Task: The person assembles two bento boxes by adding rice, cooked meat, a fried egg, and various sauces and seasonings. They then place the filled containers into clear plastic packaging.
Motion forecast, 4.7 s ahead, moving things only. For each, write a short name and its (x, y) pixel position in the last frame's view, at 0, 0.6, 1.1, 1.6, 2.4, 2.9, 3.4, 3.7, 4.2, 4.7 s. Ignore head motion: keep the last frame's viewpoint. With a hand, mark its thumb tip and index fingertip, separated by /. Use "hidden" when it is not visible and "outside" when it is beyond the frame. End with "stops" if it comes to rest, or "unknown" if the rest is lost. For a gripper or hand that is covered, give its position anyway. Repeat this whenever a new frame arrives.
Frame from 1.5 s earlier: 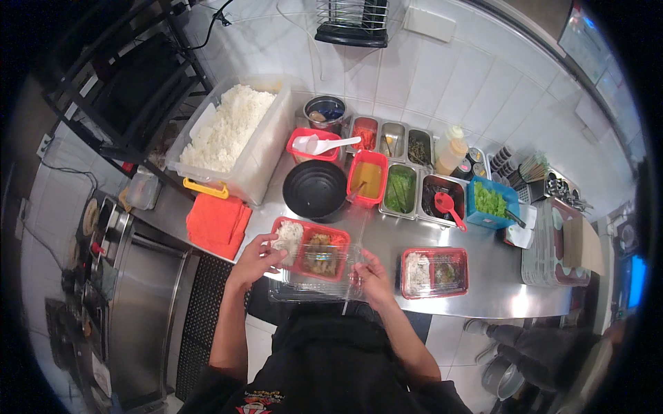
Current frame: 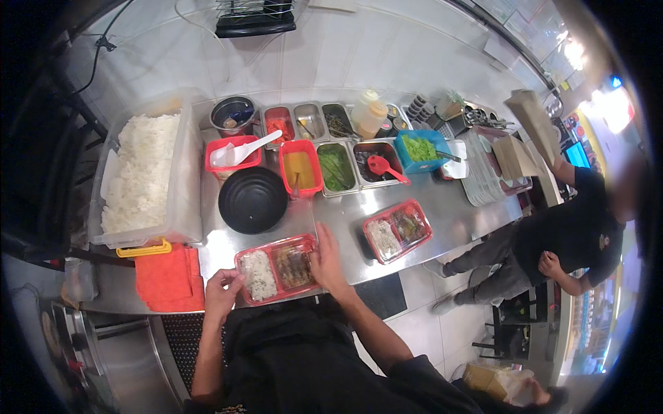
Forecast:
clear plastic bento lid: (278, 271) (298, 288) (293, 290) (288, 291) (288, 296) (284, 297) (291, 297) (292, 300) (299, 303) (308, 310)
small metal tongs: (335, 172) (335, 172) (347, 167) (347, 174) (348, 167) (353, 169) (355, 160) (358, 168) (360, 164) (345, 222)
left hand: (243, 277)/(238, 276) (257, 304)/(252, 300) unknown
right hand: (316, 251)/(321, 224) (339, 182)/(345, 177) (359, 166)/(360, 161) (362, 170)/(362, 168) (364, 166)/(365, 164) (368, 166)/(366, 166) (374, 162)/(373, 158) (373, 166)/(371, 161) (383, 166)/(380, 160) (376, 226)/(371, 218)

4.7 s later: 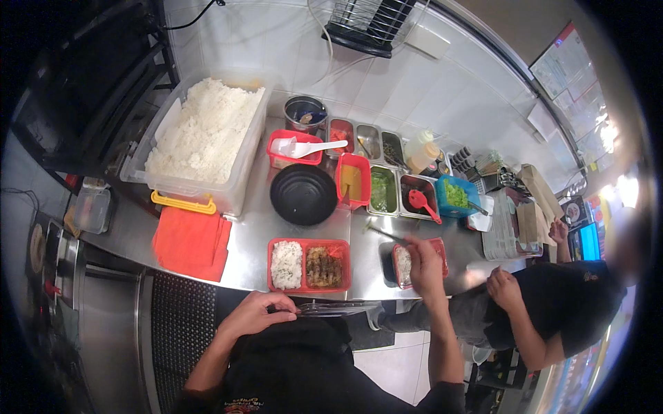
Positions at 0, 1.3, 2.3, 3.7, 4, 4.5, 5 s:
clear plastic bento lid: (329, 308) (325, 309) (310, 267) (316, 267) stops
small metal tongs: (391, 236) (386, 202) (381, 195) stops
left hand: (295, 317)/(295, 311) (289, 314)/(288, 308) (272, 262)/(270, 261) (274, 255)/(275, 254) (280, 289)/(280, 288) (280, 295)/(281, 292) (286, 295)/(281, 293)
right hand: (411, 249)/(408, 240) (397, 217)/(402, 210) (346, 262)/(351, 252) (284, 267)/(278, 244) (286, 265)/(282, 242) (287, 263)/(284, 241) (287, 261)/(286, 237)

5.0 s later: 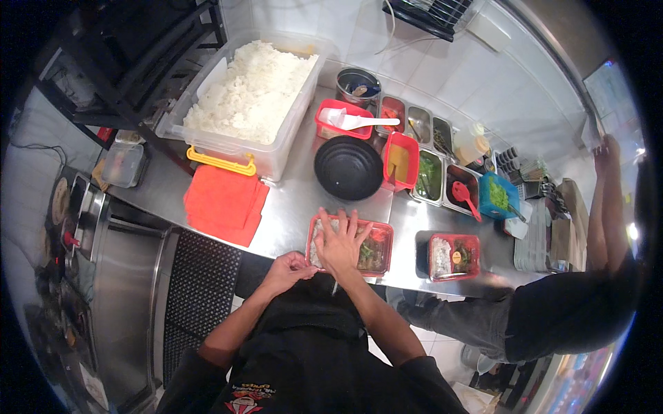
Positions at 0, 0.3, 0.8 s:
left hand: (314, 269)/(309, 266) (316, 270)/(306, 256) (324, 274)/(314, 226)

